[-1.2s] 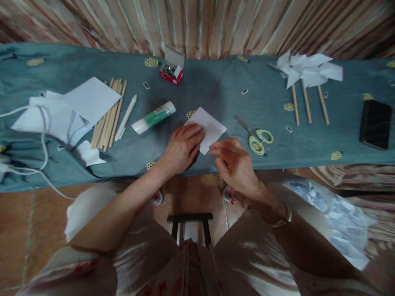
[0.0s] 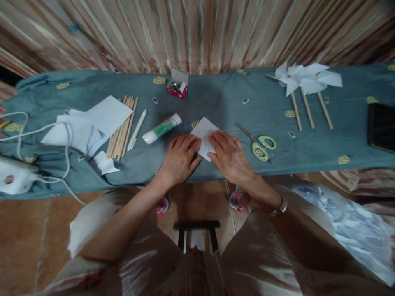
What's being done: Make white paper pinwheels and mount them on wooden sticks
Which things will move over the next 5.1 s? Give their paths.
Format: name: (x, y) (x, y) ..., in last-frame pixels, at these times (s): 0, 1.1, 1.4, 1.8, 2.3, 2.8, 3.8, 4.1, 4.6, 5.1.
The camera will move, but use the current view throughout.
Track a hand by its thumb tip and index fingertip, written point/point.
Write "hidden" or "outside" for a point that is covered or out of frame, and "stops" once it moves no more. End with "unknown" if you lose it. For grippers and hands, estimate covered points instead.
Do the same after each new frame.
left hand: (202, 158)/(201, 141) (184, 156)/(185, 144) (200, 160)/(205, 144) (209, 160)/(210, 146) (208, 160)/(210, 146) (209, 161)/(210, 146) (208, 160)/(210, 147) (208, 160)/(210, 147) (181, 141)/(177, 115) (162, 135)/(159, 129)
right hand: (208, 153)/(207, 139) (208, 154)/(206, 139) (212, 147)/(206, 139) (212, 137)/(206, 134) (209, 131)/(202, 127) (209, 124)/(202, 118) (226, 135)/(232, 116) (233, 134)/(236, 116) (231, 129)/(234, 112) (224, 131)/(224, 116)

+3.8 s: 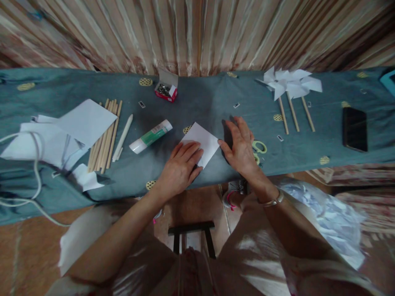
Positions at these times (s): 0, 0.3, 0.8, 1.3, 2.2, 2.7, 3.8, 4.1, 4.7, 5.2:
green and white glue stick: (152, 136) (152, 136) (152, 136) (154, 136) (196, 141) (211, 133) (221, 131) (216, 132) (209, 134) (210, 135)
white glue stick cap: (136, 147) (136, 147) hidden hidden (178, 153) hidden (154, 142) stops
left hand: (202, 167)/(203, 153) (202, 167)/(203, 153) (173, 150)/(168, 123) (151, 143)/(148, 136) (195, 152)/(193, 155) (165, 138)/(168, 128) (203, 169)/(206, 154) stops
right hand: (219, 140)/(225, 121) (225, 140)/(228, 121) (224, 135)/(226, 118) (217, 138)/(216, 122) (197, 138)/(197, 141) (214, 121)/(214, 135) (204, 137)/(210, 134) (200, 139)/(206, 134) (196, 145)/(201, 140) (198, 149)/(200, 140)

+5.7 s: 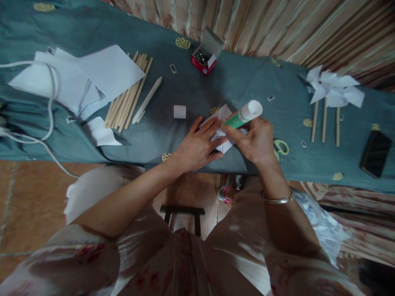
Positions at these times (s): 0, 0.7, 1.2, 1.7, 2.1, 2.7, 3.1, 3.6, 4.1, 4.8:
green and white glue stick: (240, 118) (239, 118) (244, 118) (244, 115) (242, 114) (239, 116) (240, 117) (243, 118) (245, 116) (249, 112)

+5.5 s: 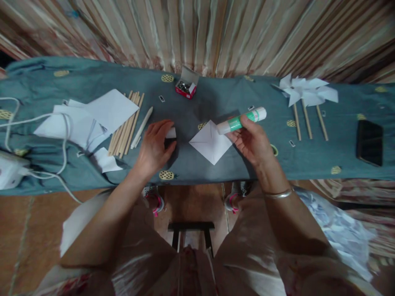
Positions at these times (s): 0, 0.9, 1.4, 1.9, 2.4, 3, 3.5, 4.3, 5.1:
white paper square: (212, 142) (212, 142) (212, 142) (212, 142) (212, 142) (212, 142) (219, 141) (228, 142) (228, 143)
green and white glue stick: (239, 123) (216, 130) (216, 131) (209, 132) (180, 124) (174, 123) stops
white glue stick cap: (170, 132) (192, 138) (193, 139) (191, 139) (165, 132) (161, 131) stops
green-handled scissors: (273, 150) (273, 150) (273, 150) (273, 150) (273, 150) (262, 145) (261, 146) (260, 146) (264, 145)
left hand: (174, 140)/(176, 123) (197, 143)/(195, 131) (197, 144)/(196, 132) (195, 144)/(194, 132) (177, 132)/(175, 124) (172, 130)/(169, 115) (201, 143)/(196, 132) (202, 139)/(206, 127) (203, 140)/(206, 126)
right hand: (240, 116)/(236, 120) (220, 127)/(217, 126) (217, 128)/(216, 129) (208, 129)/(207, 131) (226, 127)/(224, 125) (260, 143)/(255, 140) (267, 145)/(266, 140) (263, 154)/(264, 144) (267, 153)/(268, 144)

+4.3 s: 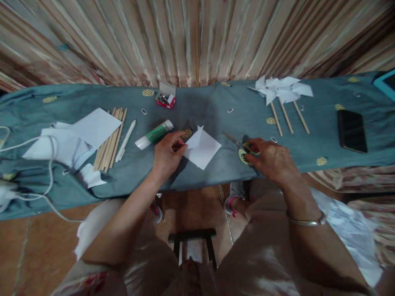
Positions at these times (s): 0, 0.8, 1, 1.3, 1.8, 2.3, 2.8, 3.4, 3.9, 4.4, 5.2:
green-handled scissors: (242, 147) (247, 145) stops
left hand: (185, 146)/(187, 135) (186, 147)/(187, 134) (185, 147)/(187, 135) (190, 155)/(191, 143) (196, 165)/(199, 162) (194, 166)/(198, 163) (199, 166)/(199, 159) (197, 161)/(199, 158) (196, 160)/(199, 156) (196, 160)/(199, 155) (198, 157)/(199, 159)
right hand: (247, 154)/(247, 144) (251, 152)/(252, 144) (253, 149)/(255, 144) (231, 152)/(225, 148) (213, 162)/(204, 159) (211, 165)/(203, 159) (202, 160)/(201, 161) (201, 153)/(201, 155) (205, 155)/(203, 155) (201, 157)/(200, 156) (201, 158)/(200, 156)

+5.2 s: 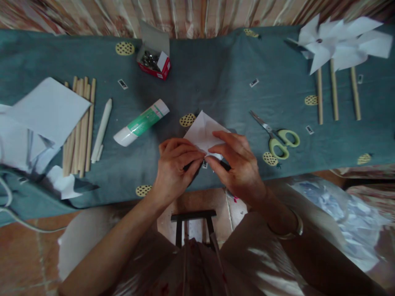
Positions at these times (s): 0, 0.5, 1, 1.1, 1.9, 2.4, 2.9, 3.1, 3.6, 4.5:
left hand: (204, 157)/(206, 158) (205, 158)/(205, 155) (204, 156)/(207, 156) (204, 156)/(206, 155) (204, 155)/(206, 154) (202, 154)/(207, 153) (203, 155)/(206, 153) (202, 157)/(205, 154) (202, 157)/(204, 155) (193, 163)/(201, 160)
right hand: (208, 158)/(207, 155) (209, 158)/(209, 157) (209, 158)/(208, 155) (209, 158)/(209, 155) (209, 158)/(209, 155) (216, 155)/(207, 148) (217, 156)/(201, 147) (212, 156)/(198, 148) (217, 156)/(200, 149) (225, 150)/(217, 140)

